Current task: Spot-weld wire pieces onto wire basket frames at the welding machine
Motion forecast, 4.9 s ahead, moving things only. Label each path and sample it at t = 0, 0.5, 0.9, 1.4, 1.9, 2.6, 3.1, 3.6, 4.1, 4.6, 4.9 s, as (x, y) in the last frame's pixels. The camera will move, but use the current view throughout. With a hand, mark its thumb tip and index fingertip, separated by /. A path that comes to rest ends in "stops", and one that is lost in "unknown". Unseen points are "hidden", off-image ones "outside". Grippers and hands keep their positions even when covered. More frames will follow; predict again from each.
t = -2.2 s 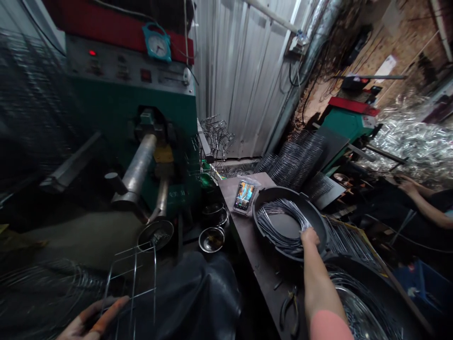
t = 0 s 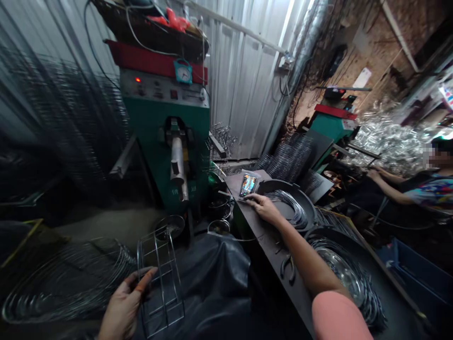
round wire basket frame: (160, 281) (160, 240) (166, 229) (168, 223) (170, 220) (171, 221) (174, 219) (170, 216) (172, 213) (170, 212) (174, 221)
curved wire handle: (234, 219) (206, 214) (199, 212) (198, 210) (198, 206) (205, 206) (203, 203) (196, 203) (195, 199) (194, 198) (205, 202)
left hand: (159, 275)/(152, 269) (158, 229)/(155, 229) (165, 217)/(162, 220) (168, 209)/(165, 212) (170, 205)/(167, 209) (170, 205)/(166, 208) (173, 204)/(169, 207) (170, 203)/(166, 205) (169, 199)/(165, 203) (170, 197)/(165, 200) (172, 208)/(166, 210)
right hand: (247, 200)/(243, 199) (213, 207)/(210, 206) (209, 205)/(207, 204) (206, 200)/(204, 201) (207, 197)/(204, 197) (219, 198)/(214, 195) (208, 203)/(207, 203) (197, 202)/(196, 202) (195, 198)/(195, 198) (195, 196)/(195, 196) (188, 231)/(188, 226)

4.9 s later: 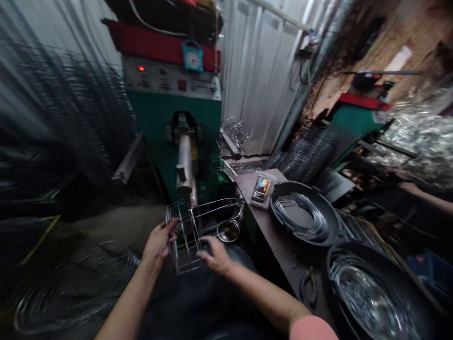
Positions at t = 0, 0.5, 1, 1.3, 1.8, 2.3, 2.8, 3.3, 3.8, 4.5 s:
round wire basket frame: (183, 236) (190, 274) (180, 301) (153, 308) (158, 303) (176, 262) (187, 237) (185, 236) (186, 233) (182, 228)
curved wire handle: (218, 213) (228, 225) (235, 277) (221, 278) (199, 273) (204, 238) (208, 216) (208, 214) (210, 210) (207, 206)
left hand: (181, 221)/(175, 222) (182, 322)/(179, 290) outside/(174, 334) (144, 338)/(141, 307) (153, 305)/(148, 282) (174, 248)/(166, 238) (183, 222)/(174, 217) (182, 217)/(175, 215) (181, 216)/(173, 214) (178, 212)/(170, 210)
right hand: (199, 249)/(199, 241) (210, 271)/(206, 276) (209, 231)/(196, 250) (239, 218)/(236, 214) (207, 272)/(205, 267) (206, 223)/(211, 226) (209, 205)/(213, 209) (206, 203)/(211, 205) (214, 206)/(219, 209) (207, 205)/(211, 207)

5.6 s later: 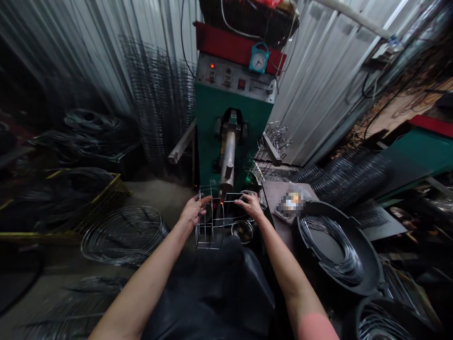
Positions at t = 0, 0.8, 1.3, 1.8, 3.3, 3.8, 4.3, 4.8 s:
round wire basket frame: (210, 218) (193, 256) (198, 332) outside (211, 303) (210, 301) (206, 307) (202, 296)
curved wire handle: (236, 201) (232, 223) (226, 209) (216, 217) (222, 201) stops
left hand: (214, 197)/(205, 195) (158, 237)/(158, 223) (202, 224)/(208, 207) (204, 224)/(205, 219) unknown
right hand: (235, 199)/(238, 202) (248, 227)/(245, 221) (243, 217)/(237, 209) (232, 220)/(230, 221) (234, 206)/(230, 204) (234, 206)/(231, 206) (233, 206)/(231, 208) (240, 216)/(238, 217)

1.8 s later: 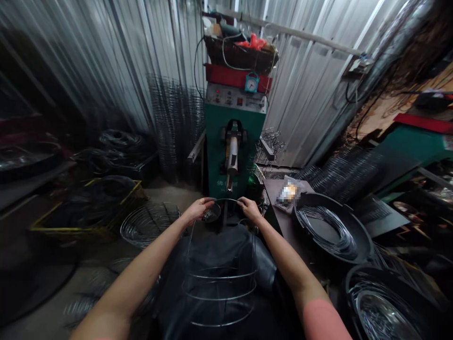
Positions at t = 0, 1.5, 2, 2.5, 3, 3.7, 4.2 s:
round wire basket frame: (221, 283) (224, 265) (224, 263) (221, 266) (217, 258) (217, 272) (208, 262)
curved wire handle: (225, 199) (229, 191) (228, 191) (228, 190) (227, 189) (225, 196) (232, 189)
right hand: (238, 202)/(236, 204) (238, 193)/(235, 193) (239, 194)/(236, 195) (238, 194)/(236, 196) (244, 199)/(242, 201) (248, 207)/(246, 209) (256, 209)/(252, 207)

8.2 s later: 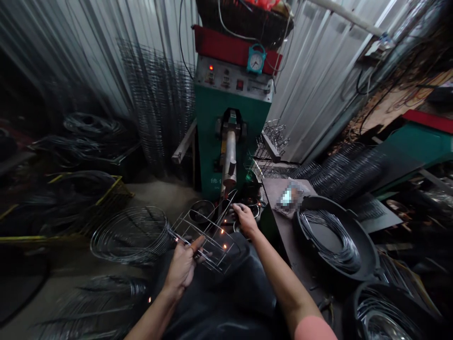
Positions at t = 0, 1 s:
right hand: (233, 207)/(232, 211) (231, 239)/(228, 244)

